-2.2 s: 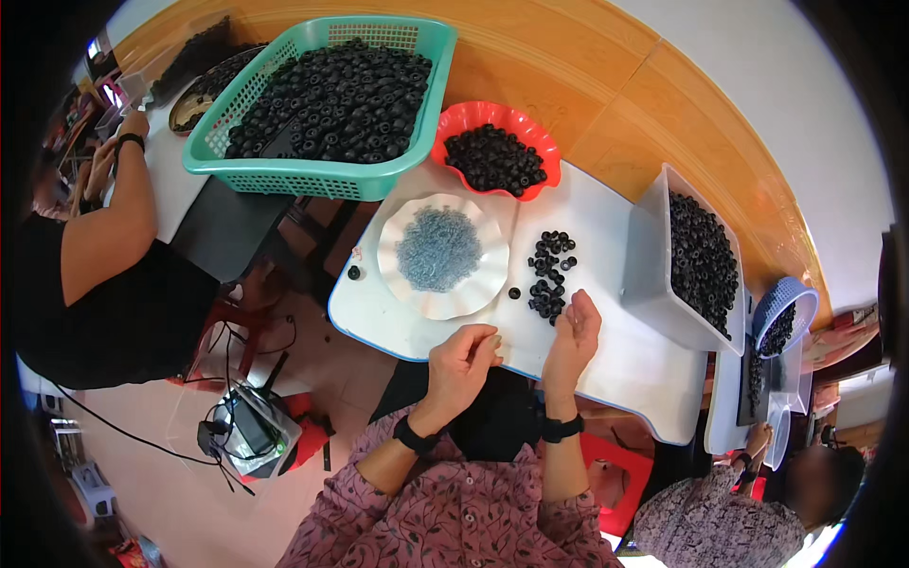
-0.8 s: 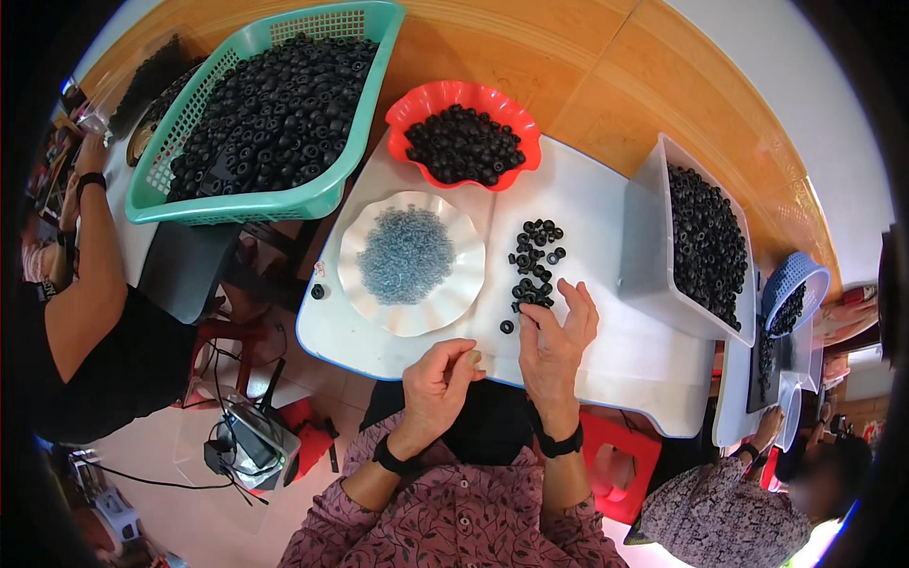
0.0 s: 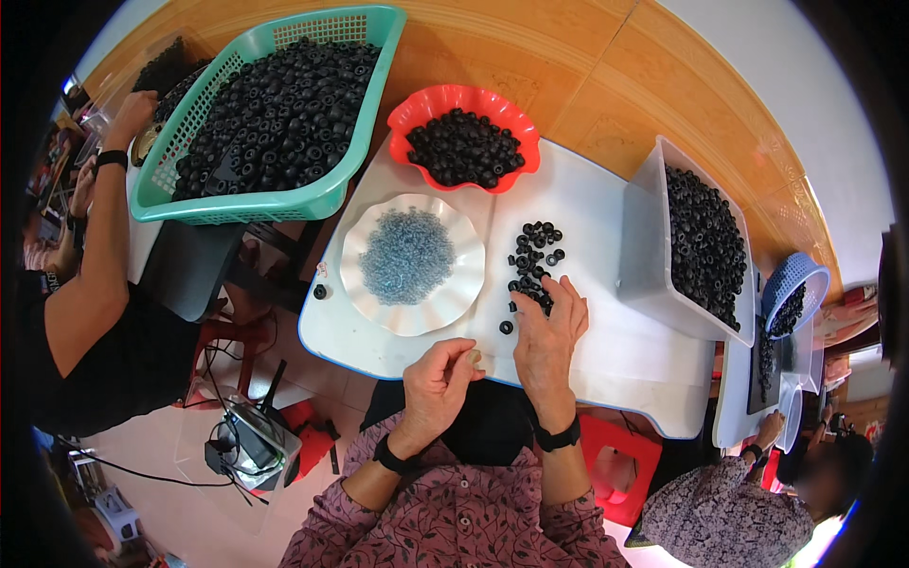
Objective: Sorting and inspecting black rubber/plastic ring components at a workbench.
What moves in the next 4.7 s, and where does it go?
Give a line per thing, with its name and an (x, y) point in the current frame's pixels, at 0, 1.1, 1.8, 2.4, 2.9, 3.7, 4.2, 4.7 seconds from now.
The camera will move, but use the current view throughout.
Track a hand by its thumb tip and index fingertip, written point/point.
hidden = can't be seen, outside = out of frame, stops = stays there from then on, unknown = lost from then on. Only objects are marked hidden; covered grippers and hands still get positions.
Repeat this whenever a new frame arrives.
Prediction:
black ring: (506, 327) (506, 327) (506, 327) (506, 327) (506, 327) (507, 334) (495, 343) (459, 349)
small black plug: hidden hidden (502, 384) (519, 385) (549, 372) (549, 357) (534, 354) (502, 334)
left hand: (470, 357)/(471, 345) (487, 373)/(504, 364) (488, 381)/(496, 375) (505, 380)/(514, 379) (503, 348)/(502, 333) (507, 336)/(506, 322) (481, 345)/(499, 327) (459, 352)/(474, 335)
right hand: (530, 318)/(521, 300) (505, 382)/(505, 371) (506, 393)/(510, 375) (524, 391)/(525, 375) (549, 376)/(550, 365) (554, 362)/(550, 350) (538, 361)/(535, 348) (509, 340)/(511, 332)

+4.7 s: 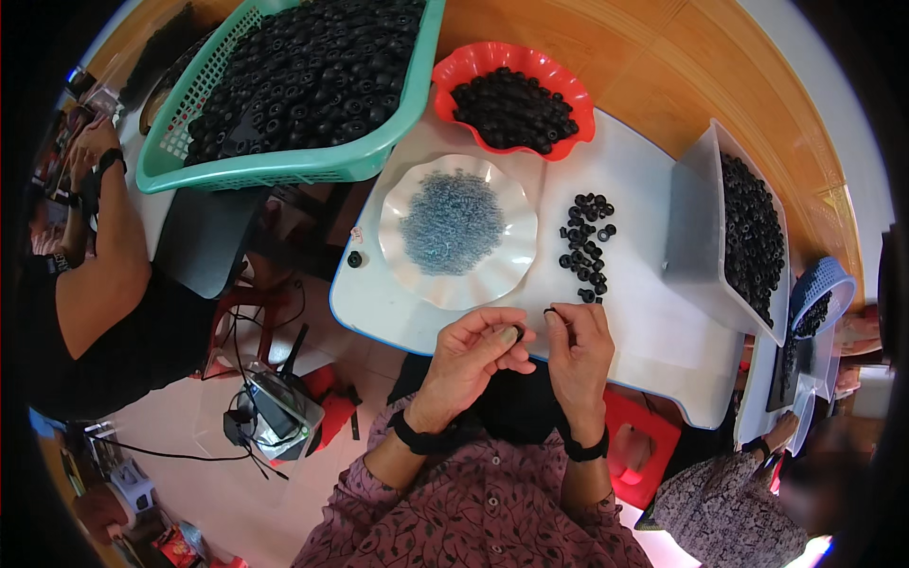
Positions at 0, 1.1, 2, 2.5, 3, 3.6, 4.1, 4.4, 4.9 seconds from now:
black ring: (518, 332) (468, 339) (474, 336) (485, 333) (494, 332) (502, 344) (510, 368) (503, 349) (503, 344)
small translucent blue insert: hidden hidden (507, 259) (530, 285) (516, 336) (511, 341) hidden hidden hidden
left hand: (506, 329)/(522, 311) (458, 337)/(480, 323) (463, 334)/(483, 319) (474, 330)/(491, 314) (479, 329)/(497, 314) (486, 338)/(502, 326) (503, 362)/(517, 354) (493, 341)/(510, 332) (491, 336)/(509, 325)
right hand: (556, 318)/(559, 309) (527, 279)/(507, 262) (517, 273)/(518, 267) (540, 291)/(532, 288) (527, 341)/(531, 320) (520, 352)/(526, 335) (516, 370)/(520, 349) (557, 311)/(559, 300) (549, 305)/(554, 297)

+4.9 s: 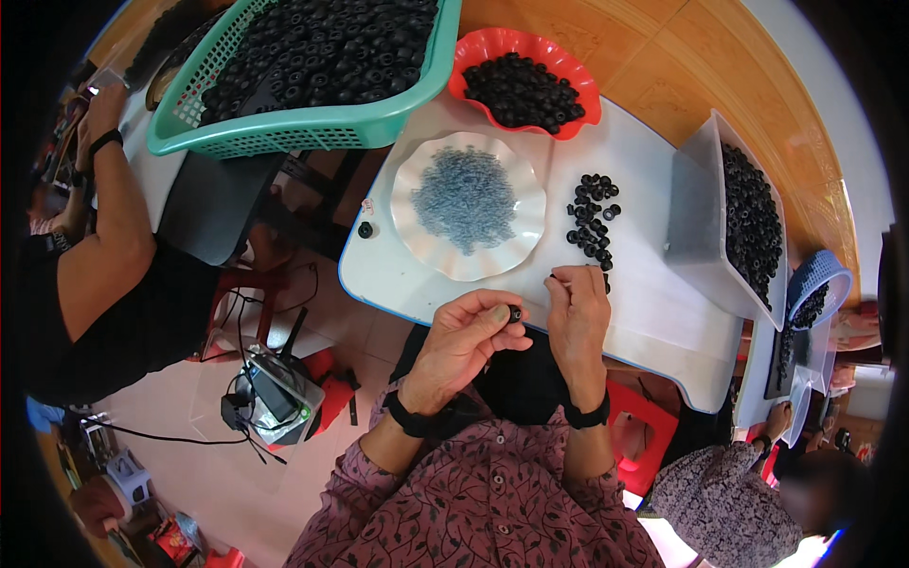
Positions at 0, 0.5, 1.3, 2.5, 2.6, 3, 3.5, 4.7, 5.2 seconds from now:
black ring: (514, 314) (527, 312) (559, 318) (562, 328) stops
small black plug: (554, 275) (571, 312) (587, 328) (579, 331) (579, 331) (578, 333) (576, 334) (574, 338) (567, 335)
left hand: (500, 308)/(518, 297) (513, 309)/(531, 295) (545, 314)/(567, 300) (550, 327)/(566, 308) (550, 327)/(566, 308) (549, 328)/(569, 308) (550, 328)/(567, 311) (544, 330)/(561, 320) (544, 329)/(557, 316)
right hand: (556, 281)/(560, 273) (577, 317)/(571, 293) (582, 333)/(583, 321) (577, 336)/(581, 323) (576, 337)/(581, 324) (574, 339)/(582, 324) (573, 339)/(578, 324) (576, 341)/(582, 331) (568, 340)/(575, 328)

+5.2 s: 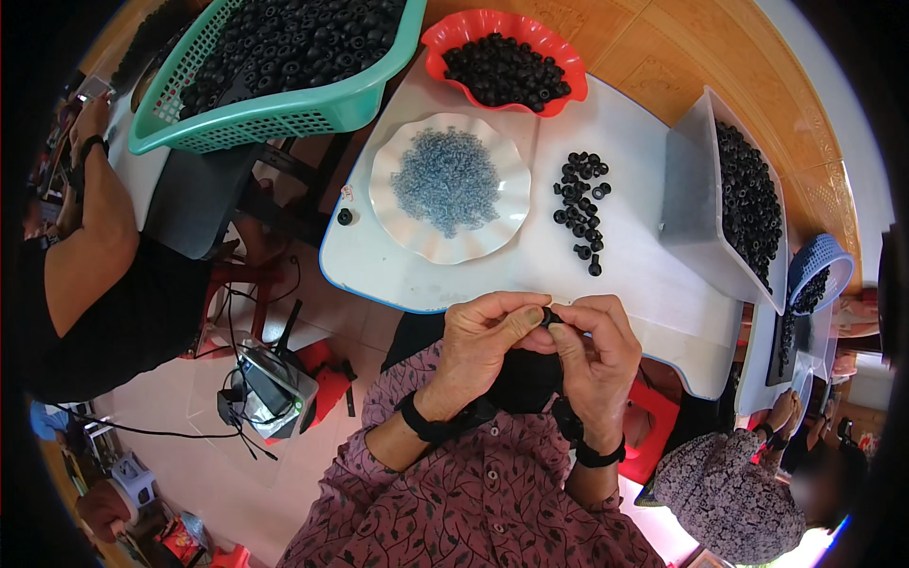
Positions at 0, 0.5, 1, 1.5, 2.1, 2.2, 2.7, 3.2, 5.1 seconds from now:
black ring: (547, 315) (532, 311) hidden hidden hidden (530, 304) (523, 299) hidden hidden
black ring: (584, 253) (584, 253) (584, 253) (584, 253) (584, 253) (584, 253) (584, 253) hidden (523, 296)
left hand: (532, 312)/(545, 298) (537, 318)/(541, 302) (535, 319)/(540, 304) (535, 316)/(546, 310) (526, 303)/(546, 296) (518, 292)/(545, 287) (505, 285)/(530, 277) (498, 267)/(514, 261) (513, 295)/(522, 282)
right hand: (557, 324)/(563, 311) (543, 328)/(549, 314) (546, 328)/(548, 311) (529, 302)/(538, 288) (542, 297)/(550, 273) (561, 296)/(559, 268) (535, 305)/(531, 287) (586, 118)/(586, 111) (533, 305)/(534, 288)

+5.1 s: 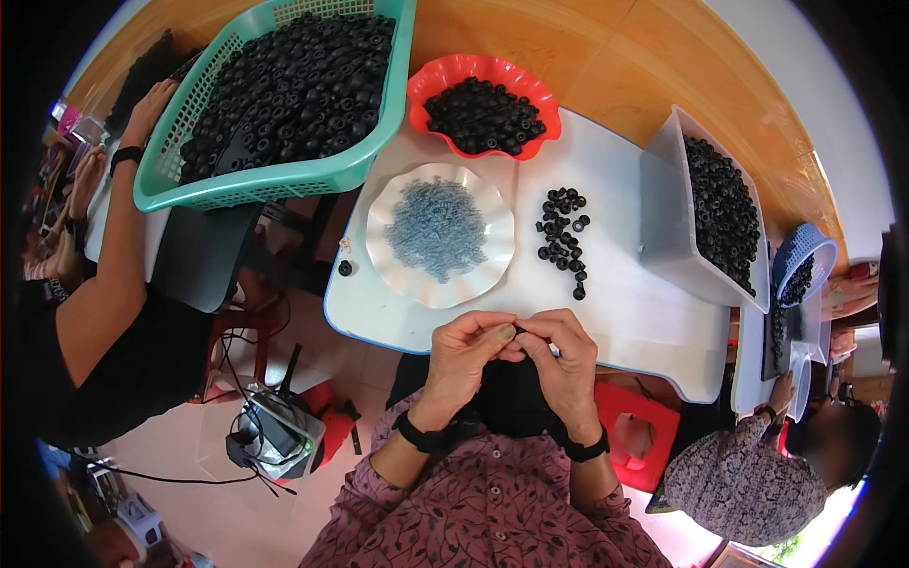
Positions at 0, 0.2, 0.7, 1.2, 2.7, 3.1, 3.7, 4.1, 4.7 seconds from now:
black ring: (514, 329) (508, 328) (489, 328) (473, 329) (466, 321) (465, 318) (472, 321) stops
small black plug: (520, 329) (522, 327) (529, 301) hidden hidden hidden hidden hidden (533, 301)
small translucent blue insert: hidden hidden hidden hidden (493, 277) (491, 300) (482, 318) hidden hidden
left hand: (505, 329)/(512, 317) (502, 329)/(508, 317) (483, 331)/(490, 314) (468, 333)/(476, 312) (461, 326)/(470, 305) (458, 322)/(470, 302) (464, 323)/(476, 305) stops
right hand: (524, 337)/(524, 322) (524, 334)/(525, 323) (530, 311)/(534, 298) (505, 295)/(503, 279) (505, 282)/(505, 280) (505, 300)/(505, 295) (494, 323)/(497, 318) (495, 328)/(500, 326) (548, 332)/(548, 324)

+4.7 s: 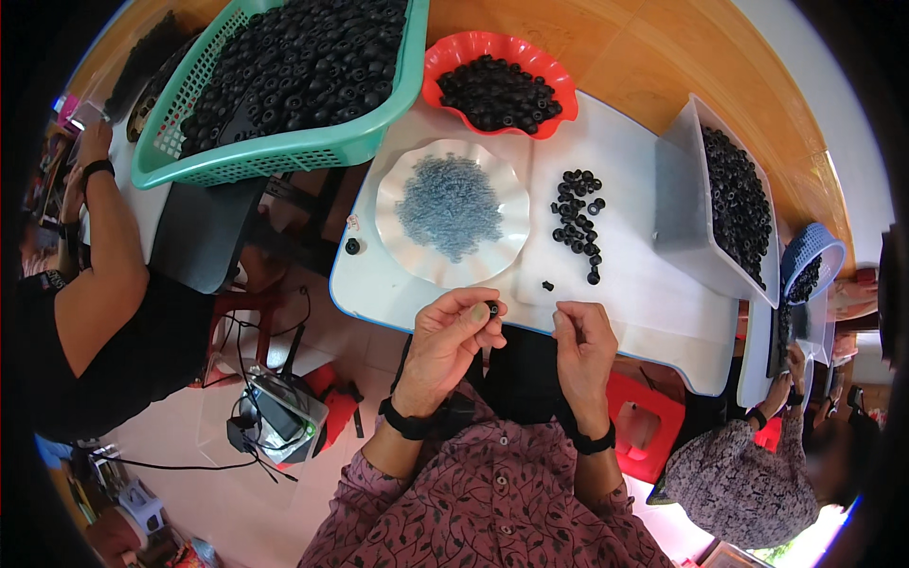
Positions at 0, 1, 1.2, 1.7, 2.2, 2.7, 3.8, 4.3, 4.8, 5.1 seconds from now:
black ring: (491, 308) (528, 332) (529, 327) (531, 327) (532, 326) (528, 324) stops
small black plug: (547, 285) (539, 318) (540, 320) (543, 316) (542, 318) (547, 320) (537, 322) stops
left hand: (478, 306)/(493, 292) (509, 318)/(525, 303) (516, 323)/(532, 309) unknown
right hand: (561, 317)/(562, 309) (544, 326)/(547, 313) (543, 329)/(548, 317) (545, 326)/(547, 311) (543, 326)/(546, 304) (546, 330)/(547, 313) (537, 332)/(540, 315) stops

